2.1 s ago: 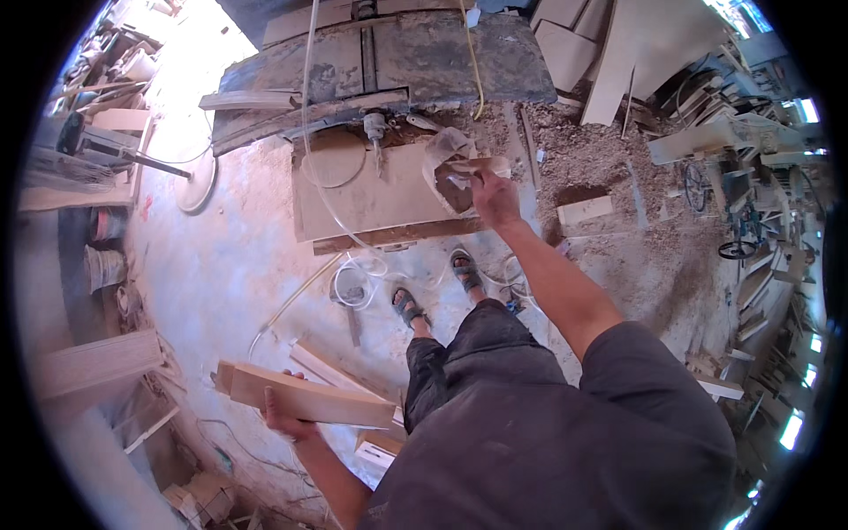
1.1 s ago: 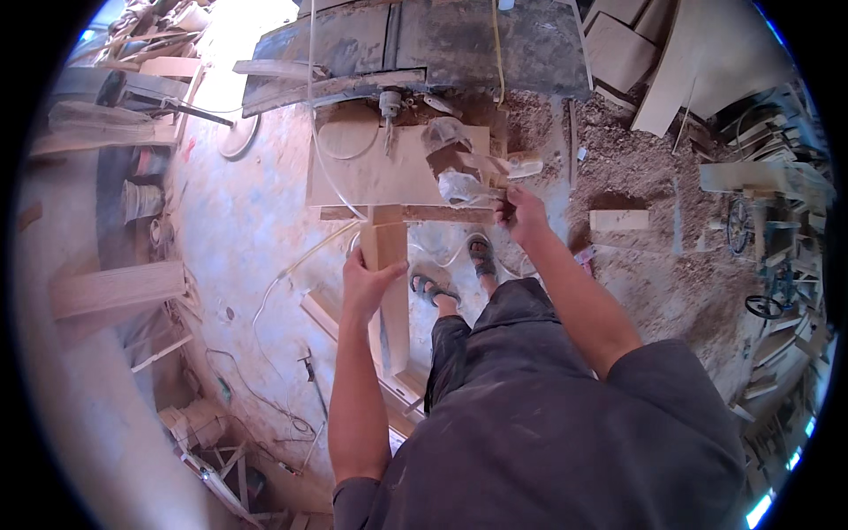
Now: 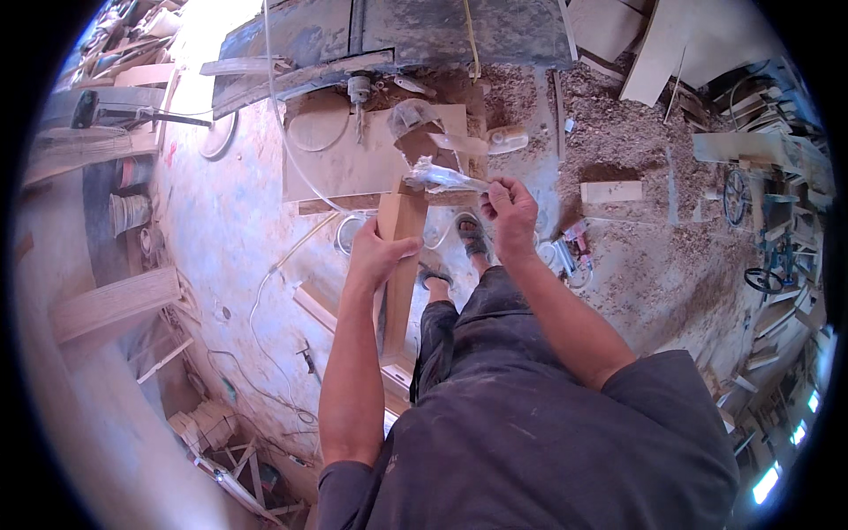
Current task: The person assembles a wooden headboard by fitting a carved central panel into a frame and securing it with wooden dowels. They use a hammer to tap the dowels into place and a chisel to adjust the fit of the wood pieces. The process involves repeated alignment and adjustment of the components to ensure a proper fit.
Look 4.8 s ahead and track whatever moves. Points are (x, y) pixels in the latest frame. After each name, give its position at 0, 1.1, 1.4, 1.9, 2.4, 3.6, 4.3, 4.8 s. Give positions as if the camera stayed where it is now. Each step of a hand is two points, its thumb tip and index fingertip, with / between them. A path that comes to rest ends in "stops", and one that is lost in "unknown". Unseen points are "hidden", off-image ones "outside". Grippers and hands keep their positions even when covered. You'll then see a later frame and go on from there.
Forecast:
short wooden post with tenon ends: (401, 269) (347, 259) (343, 258) (355, 260) (319, 241) (318, 231) (329, 224) (329, 256)
glue brush: (448, 179) (454, 189) (460, 216) (443, 185) (466, 189) (453, 181) (453, 179) (418, 185)
left hand: (417, 243)/(399, 226) (375, 251)/(381, 220) (368, 251)/(375, 220) (373, 253)/(375, 228) (259, 241)/(265, 235) (257, 253)/(270, 245) (281, 257)/(293, 240) (282, 290)/(294, 274)
right hand: (492, 185)/(487, 182) (484, 203)/(486, 198) (501, 227)/(501, 221) (471, 192)/(472, 188) (515, 194)/(514, 190) (501, 172)/(497, 179) (485, 188)/(488, 203) (451, 189)/(452, 203)

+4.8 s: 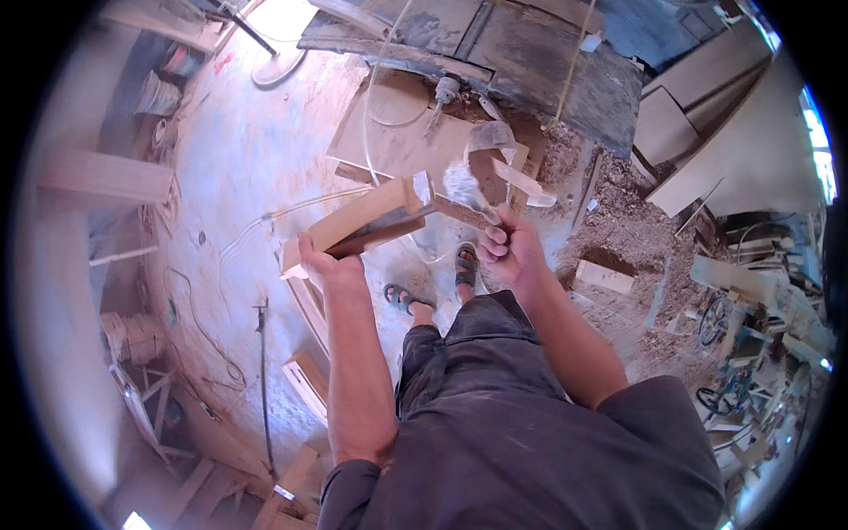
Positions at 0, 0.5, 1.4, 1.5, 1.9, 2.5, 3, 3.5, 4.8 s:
short wooden post with tenon ends: (358, 223) (319, 272) (376, 495) (386, 500) (385, 497) (346, 465) (374, 451) (341, 410) (339, 386)
glue brush: (474, 196) (502, 191) hidden hidden hidden hidden hidden hidden hidden
hammer with wooden handle: hidden (359, 392) (359, 392) (359, 392) (359, 392) (359, 392) (362, 394) (399, 383) (342, 372)
left hand: (298, 234)/(315, 224) (273, 302)/(284, 293) (373, 510)/(377, 505) (385, 516)/(389, 510) (380, 508)/(386, 504) (347, 459)/(342, 463) (374, 445)/(373, 449) (349, 412)/(339, 411) (348, 389)/(335, 388)
right hand: (500, 212)/(497, 224) (527, 196)/(529, 198) outside outside (311, 443)/(313, 441) (320, 397)/(319, 392) (352, 389)/(352, 386) (395, 390)/(398, 385) (345, 381)/(351, 377)

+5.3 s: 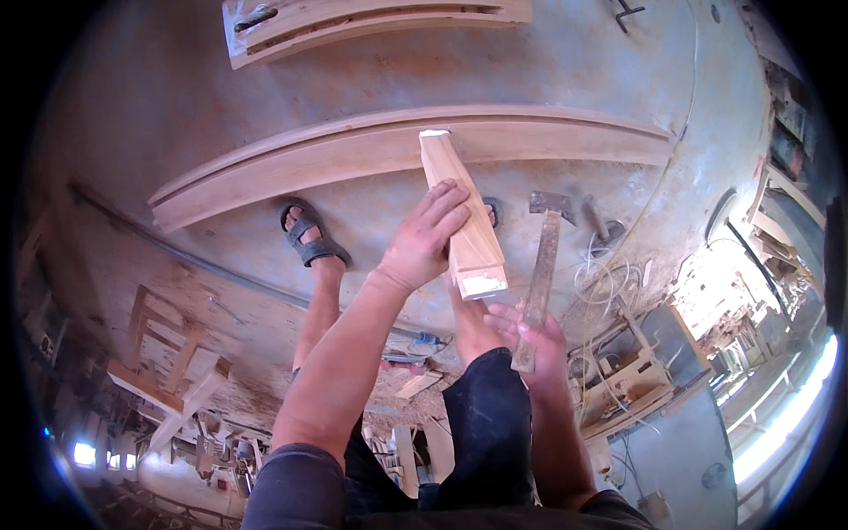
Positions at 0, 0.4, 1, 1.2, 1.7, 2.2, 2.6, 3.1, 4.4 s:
short wooden post with tenon ends: (462, 212) (473, 199) (467, 190) (470, 194) (474, 189) (475, 188) (479, 186) (466, 190) (464, 184)
hammer with wooden handle: (543, 265) (597, 277) (534, 291) (596, 349) (605, 440) (571, 417) (567, 422) (509, 264) (490, 263)
left hand: (459, 236)/(469, 210) (467, 215)/(471, 183) (472, 210)/(472, 174) (471, 208)/(470, 173) (466, 204)/(469, 171) (463, 202)/(471, 170) (464, 199)/(469, 165) (463, 202)/(464, 166) (411, 228)/(398, 183)
right hand: (524, 328)/(517, 307) (523, 343)/(528, 342) (496, 324)/(502, 325) (507, 338)/(506, 337) (508, 352)/(513, 351) (511, 342)/(513, 339) (500, 338)/(500, 342) (499, 319)/(502, 326) (490, 323)/(494, 308)

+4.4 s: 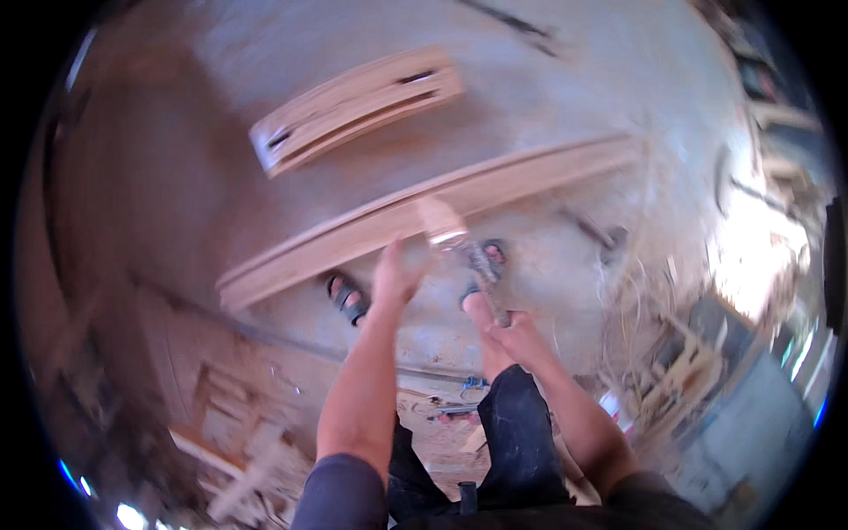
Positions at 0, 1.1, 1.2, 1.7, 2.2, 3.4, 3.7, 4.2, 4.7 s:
hammer with wooden handle: (488, 285) (595, 329) (596, 339) (571, 338) (573, 356) (627, 294) (616, 307) (595, 329) (573, 351)
left hand: (419, 272)/(402, 240) (438, 438)/(407, 404) (420, 444)/(387, 411) (331, 484)/(311, 471) (375, 492)/(357, 476) (474, 505)/(452, 495) (453, 491)/(432, 482) (426, 493)/(414, 484) (507, 493)/(498, 490)
right hand: (491, 328)/(497, 319) (578, 364)/(575, 350) (596, 361)/(592, 351) (585, 401)/(583, 398) (623, 412)/(619, 397) (663, 335)/(658, 336) (642, 342)/(635, 338) (615, 412)/(605, 400) (616, 387)/(609, 373)

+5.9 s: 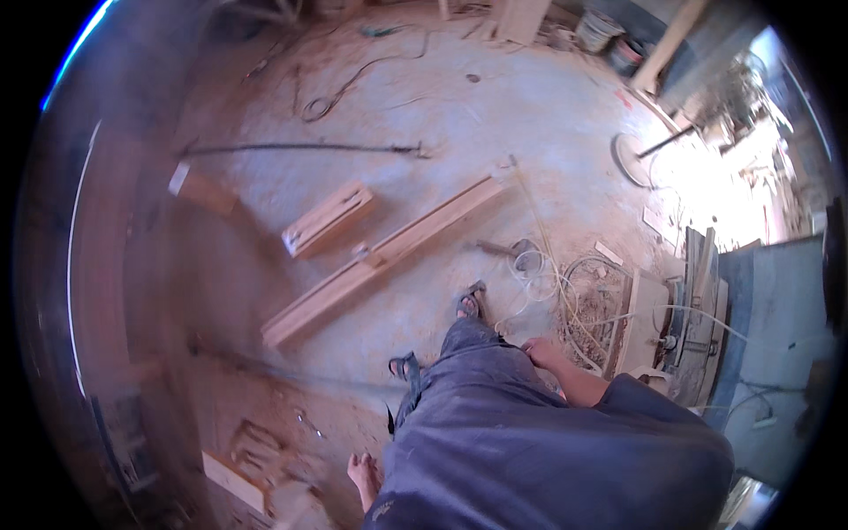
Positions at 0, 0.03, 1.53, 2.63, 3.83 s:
long carved wooden panel: (523, 20) (523, 20) (523, 20) (523, 20) outside
left hand: (367, 455)/(356, 451) (368, 451)/(357, 447) (455, 174)/(445, 177) (520, 54)/(507, 59) outside/(548, 6)
right hand: (526, 355)/(523, 351) (527, 351)/(525, 347) (605, 223)/(603, 223) (611, 15)/(608, 16) outside

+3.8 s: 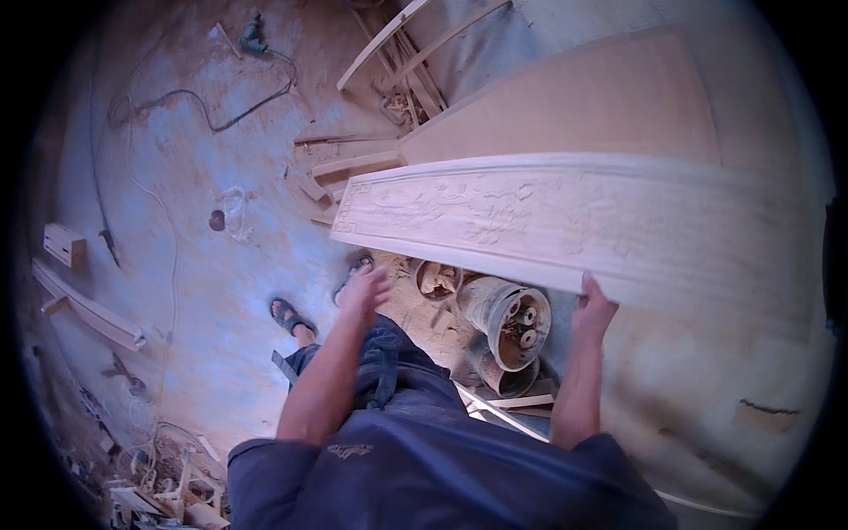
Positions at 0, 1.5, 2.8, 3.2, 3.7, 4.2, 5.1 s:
long carved wooden panel: (556, 219) (292, 253) (57, 349) (38, 321) hidden (44, 227) (65, 231)
left hand: (381, 270)/(379, 268) (321, 299)/(314, 292) (48, 377)/(50, 369) unknown
right hand: (587, 279)/(604, 265) (538, 270)/(530, 268) (172, 337)/(176, 336) (93, 336)/(100, 335) (75, 333)/(82, 332) (70, 291)/(76, 295) (124, 296)/(126, 301)

